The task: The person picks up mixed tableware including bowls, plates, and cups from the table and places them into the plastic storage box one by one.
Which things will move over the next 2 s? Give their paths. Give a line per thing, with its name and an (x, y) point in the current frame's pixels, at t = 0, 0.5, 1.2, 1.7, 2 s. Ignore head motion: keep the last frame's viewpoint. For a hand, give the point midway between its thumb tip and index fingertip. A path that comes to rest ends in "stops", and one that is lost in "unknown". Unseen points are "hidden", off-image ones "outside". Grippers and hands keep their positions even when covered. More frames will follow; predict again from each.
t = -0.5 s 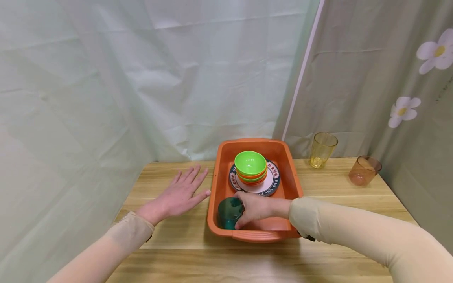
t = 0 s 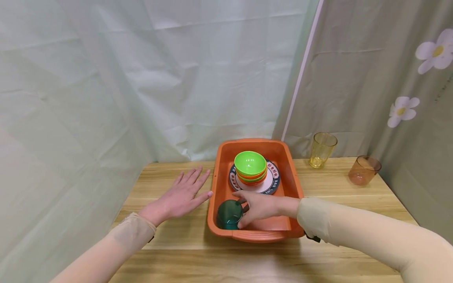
right hand: (227, 209) (243, 187) (267, 193) unknown

